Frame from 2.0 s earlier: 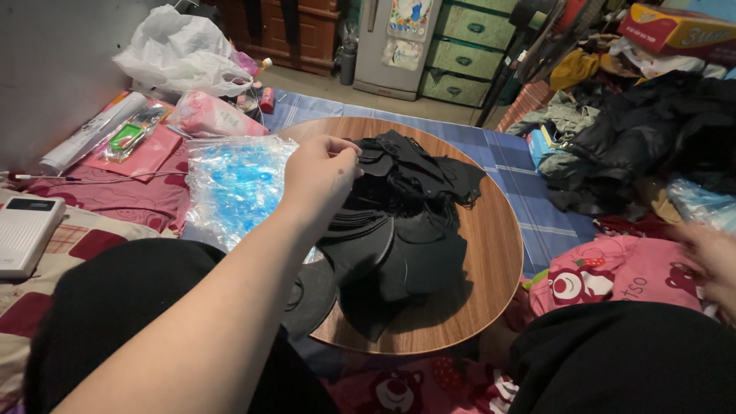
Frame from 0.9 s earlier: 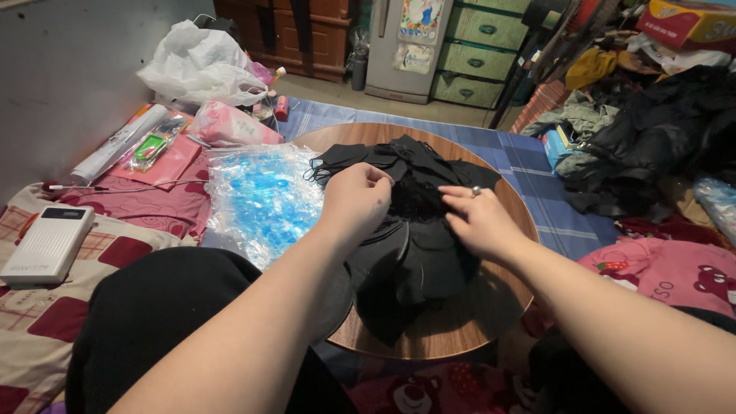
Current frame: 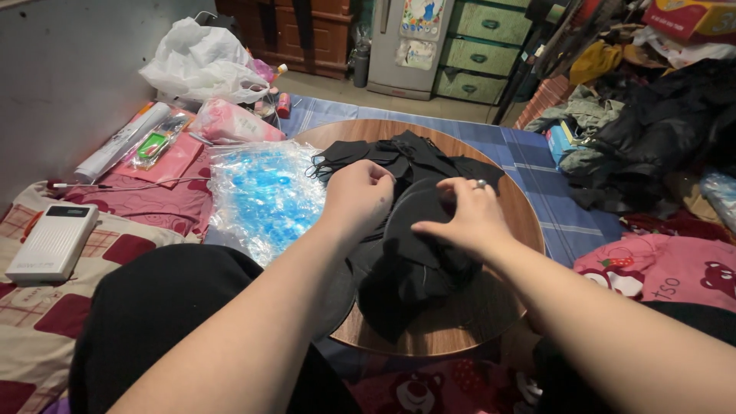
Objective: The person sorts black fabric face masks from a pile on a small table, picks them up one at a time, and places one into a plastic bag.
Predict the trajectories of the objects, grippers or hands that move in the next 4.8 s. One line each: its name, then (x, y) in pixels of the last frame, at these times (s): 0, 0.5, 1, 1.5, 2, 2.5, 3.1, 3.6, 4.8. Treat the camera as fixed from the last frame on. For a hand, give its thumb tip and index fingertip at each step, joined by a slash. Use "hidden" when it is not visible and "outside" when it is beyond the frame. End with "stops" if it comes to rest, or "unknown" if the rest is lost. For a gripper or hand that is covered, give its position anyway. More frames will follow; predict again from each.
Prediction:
stack of black face masks: (421, 221) (422, 210) (419, 200) (413, 201) (415, 207) (433, 197) (422, 205) (419, 214) (397, 229)
left hand: (382, 179)/(390, 180) (383, 179)/(388, 181) (438, 172)/(434, 199) (388, 180)/(387, 188) (390, 190)/(387, 196) (422, 179)/(419, 174) (410, 155)/(434, 172) (427, 174)/(430, 186) (374, 200)/(378, 210)
right hand: (415, 229)/(444, 188) (425, 200)/(437, 200) (432, 186)/(431, 199) (442, 192)/(455, 195) (435, 195)/(456, 190) (458, 163)/(459, 166) (430, 185)/(435, 181) (425, 194)/(433, 195) (455, 191)/(483, 186)

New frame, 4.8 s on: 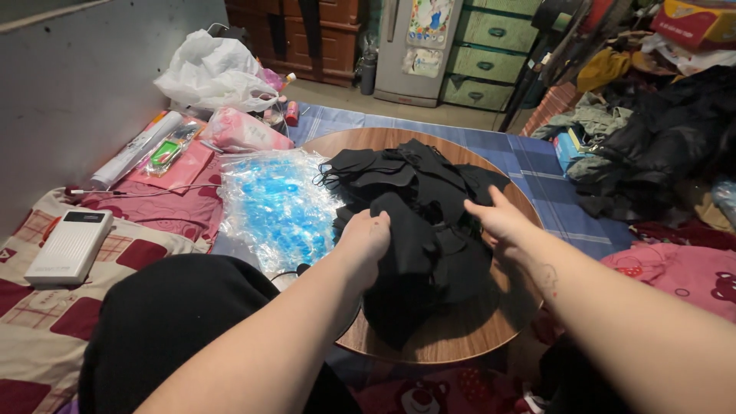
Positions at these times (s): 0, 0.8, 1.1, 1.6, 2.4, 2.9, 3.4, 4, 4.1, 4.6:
stack of black face masks: (400, 237) (407, 233) (406, 240) (412, 239) (418, 228) (419, 224) (423, 242) (425, 234) (425, 230) (413, 218)
black fabric face mask: (474, 191) (473, 187) (431, 229) (432, 231) (428, 228) (425, 227) (431, 245) (435, 232) (435, 230) hidden
left hand: (378, 209)/(382, 218) (391, 208)/(395, 216) (406, 199)/(412, 203) (397, 183)/(428, 197) (424, 186)/(433, 189) (412, 182)/(408, 191) (424, 182)/(420, 193) (427, 169)/(438, 190) (434, 184)/(435, 193) (401, 191)/(399, 194)
right hand: (459, 200)/(487, 195) (484, 167)/(500, 164) (422, 193)/(426, 194) (428, 197)/(428, 194) (423, 190)/(431, 191) (426, 189)/(422, 183) (429, 203)/(424, 190) (437, 194)/(434, 195) (438, 194)/(435, 196) (449, 263)/(477, 236)

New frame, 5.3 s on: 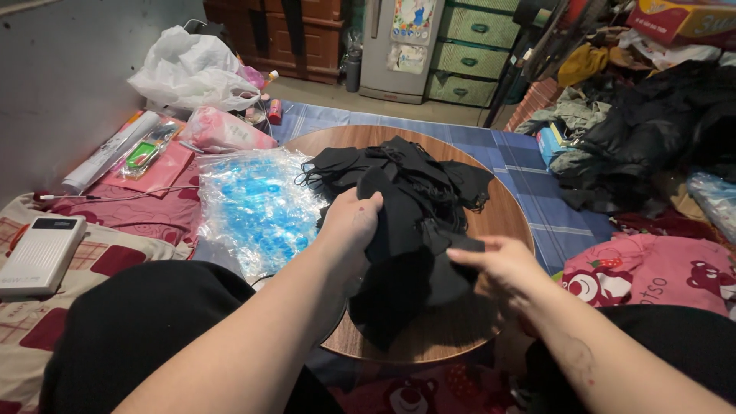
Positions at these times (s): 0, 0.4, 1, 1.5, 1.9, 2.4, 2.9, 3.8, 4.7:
stack of black face masks: (391, 214) (384, 208) (384, 211) (400, 219) (403, 233) (409, 236) (426, 246) (409, 215) (423, 217)
black fabric face mask: (444, 267) (444, 261) (463, 226) (457, 227) (423, 226) (428, 230) (435, 245) hidden hidden
left hand: (373, 188)/(372, 192) (374, 181)/(365, 186) (368, 181)/(357, 188) (406, 193)/(407, 198) (408, 163)/(435, 198) (417, 162)/(432, 201) (437, 207)/(439, 221) (401, 198)/(402, 202) (408, 202)/(404, 205)
right hand: (450, 261)/(471, 251) (461, 261)/(474, 263) (491, 253)/(513, 239) (467, 202)/(470, 180) (419, 207)/(428, 193) (422, 198)/(436, 193) (420, 199)/(438, 198) (446, 209)/(447, 214) (484, 224)/(474, 209)

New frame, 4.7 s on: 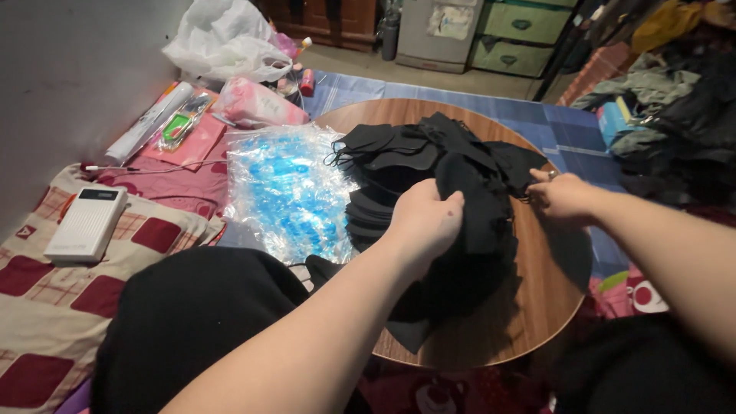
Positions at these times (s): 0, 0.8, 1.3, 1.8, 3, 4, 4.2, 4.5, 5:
stack of black face masks: (474, 207) (477, 192) (451, 181) (434, 167) (432, 174) (448, 206) (461, 204) (459, 204) (442, 204)
black fabric face mask: (515, 166) (545, 114) (492, 113) (509, 142) (491, 168) (472, 203) (478, 215) (472, 212) hidden
left hand: (457, 189)/(450, 190) (458, 180)/(465, 183) (424, 180)/(421, 187) (420, 158)/(429, 164) (458, 152)/(453, 160) (432, 132)/(467, 166) (479, 159)/(476, 178) (469, 169)/(463, 179) (421, 182)/(421, 184)
right hand: (539, 207)/(528, 188) (582, 99)/(587, 109) (518, 116)/(542, 105) (517, 129)/(508, 104) (496, 125)/(494, 121) (463, 167)/(471, 164) (460, 175)/(471, 173) (449, 177)/(460, 169) (507, 169)/(504, 172)

